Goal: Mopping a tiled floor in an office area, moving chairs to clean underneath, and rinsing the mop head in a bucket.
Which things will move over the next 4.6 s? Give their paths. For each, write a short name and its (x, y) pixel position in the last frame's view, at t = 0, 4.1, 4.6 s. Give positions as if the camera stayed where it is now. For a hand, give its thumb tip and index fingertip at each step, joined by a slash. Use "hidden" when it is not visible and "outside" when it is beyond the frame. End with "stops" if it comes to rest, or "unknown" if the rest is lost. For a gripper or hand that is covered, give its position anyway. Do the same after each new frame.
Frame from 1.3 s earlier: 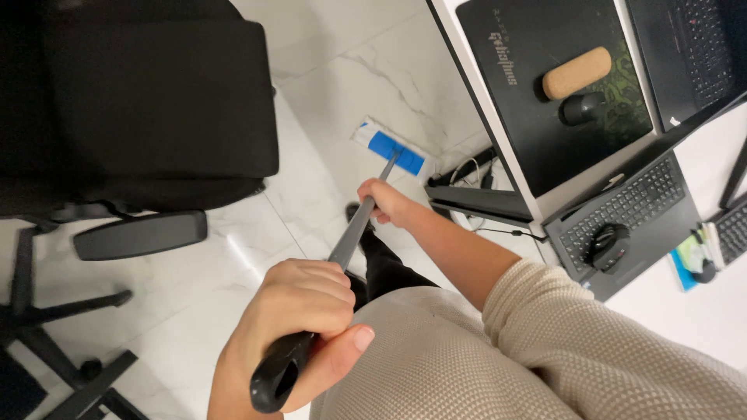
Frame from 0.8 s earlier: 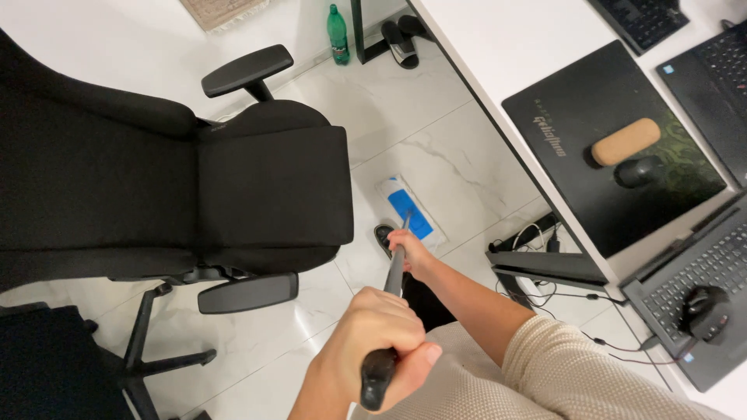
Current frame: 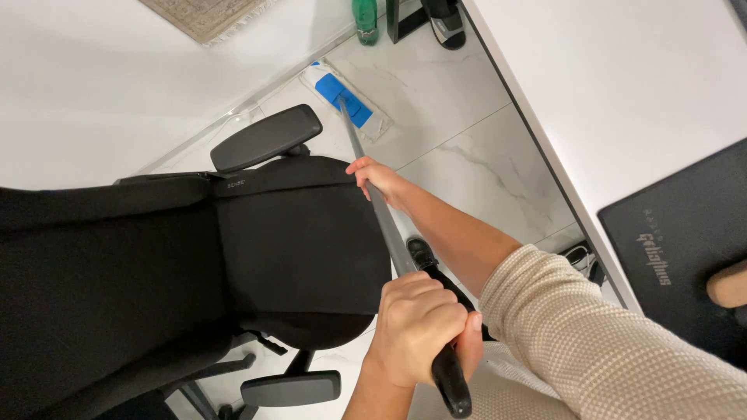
flat mop with grey handle and blue head: (375, 196) (486, 135) (373, 160)
left hand: (470, 309)/(434, 339) (478, 192)/(419, 228) (425, 299)/(394, 343)
right hand: (364, 185)/(347, 175) (472, 146)/(484, 142) (362, 158)/(357, 153)

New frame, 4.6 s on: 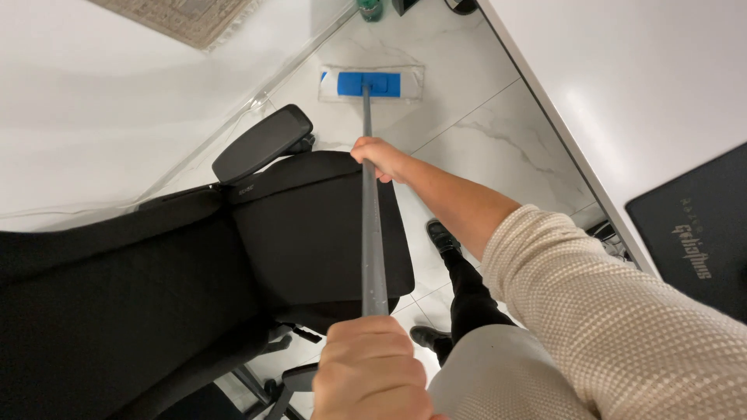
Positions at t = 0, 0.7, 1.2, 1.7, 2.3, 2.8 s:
flat mop with grey handle and blue head: (369, 181) (459, 252) (530, 379) outside outside outside
left hand: (410, 367)/outside outside outside outside outside outside
right hand: (366, 163)/(360, 157) (433, 213)/(446, 211) (506, 289)/(516, 291) (504, 348)/(505, 357) outside outside

